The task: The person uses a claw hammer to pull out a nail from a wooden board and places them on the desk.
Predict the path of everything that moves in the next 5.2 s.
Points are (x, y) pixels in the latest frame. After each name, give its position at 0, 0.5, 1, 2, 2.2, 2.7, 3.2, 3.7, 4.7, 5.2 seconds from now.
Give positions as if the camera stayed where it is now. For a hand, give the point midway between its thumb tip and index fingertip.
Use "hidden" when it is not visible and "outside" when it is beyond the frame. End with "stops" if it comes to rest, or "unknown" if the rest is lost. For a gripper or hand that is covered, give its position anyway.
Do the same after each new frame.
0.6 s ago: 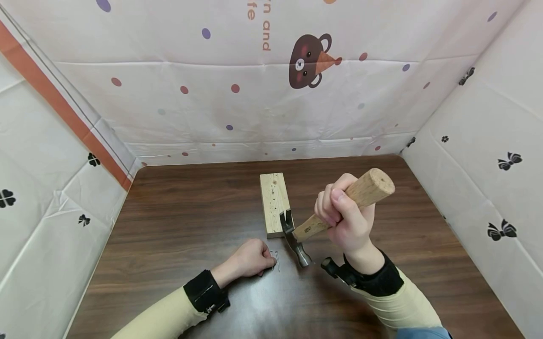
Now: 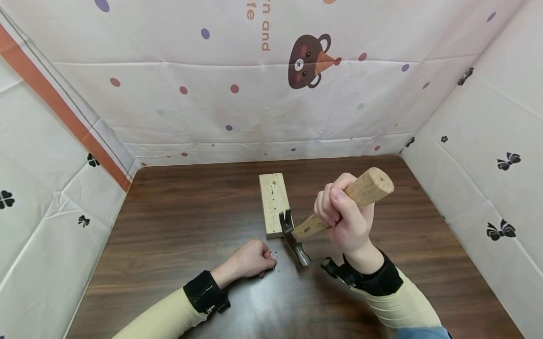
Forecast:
claw hammer with wooden handle: (322, 219) (321, 217) (307, 197) (281, 171) (280, 169) (274, 165) (273, 162) (271, 164) (283, 180) (294, 191)
left hand: (271, 270) (268, 247) (259, 176) (271, 179) stops
right hand: (336, 198) (334, 192) (309, 159) (269, 123) (267, 121) (258, 117) (259, 115) (256, 117) (273, 140) (295, 161)

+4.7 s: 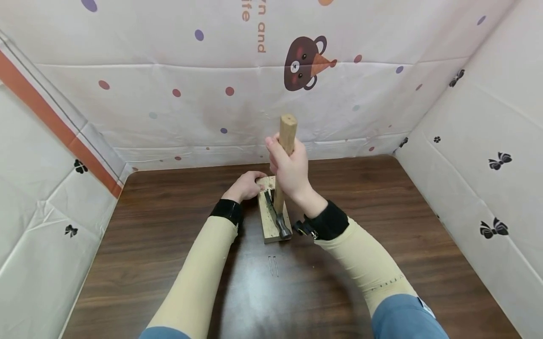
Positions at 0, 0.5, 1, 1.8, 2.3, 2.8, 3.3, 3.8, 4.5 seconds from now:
claw hammer with wooden handle: (282, 184) (293, 195) (299, 205) (300, 204) (308, 205) (310, 207) (311, 209) (310, 213) (318, 213)
thin metal nail: (270, 194) (273, 196) (274, 198) (273, 200) (270, 204) (268, 206) (267, 207) (267, 210) (252, 235)
left hand: (266, 181) (266, 182) (266, 181) (266, 179) (267, 208) (265, 210) (265, 212) (267, 212) (255, 234)
right hand: (270, 143) (294, 165) (305, 186) (308, 182) (320, 183) (325, 186) (325, 188) (320, 191) (325, 191)

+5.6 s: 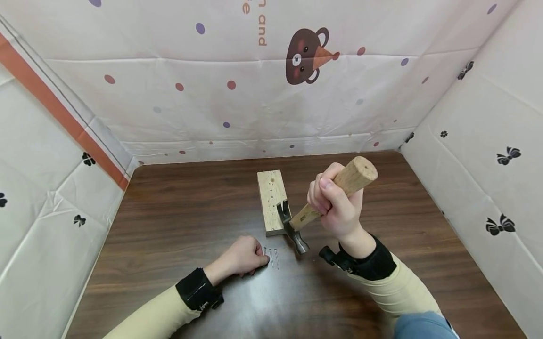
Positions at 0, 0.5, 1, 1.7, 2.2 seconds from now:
claw hammer with wooden handle: (316, 207) (316, 208) (318, 207) (352, 209) (343, 210)
left hand: (264, 267) (264, 269) (264, 271) (249, 232) (248, 230)
right hand: (325, 187) (325, 188) (328, 181) (345, 147) (333, 155)

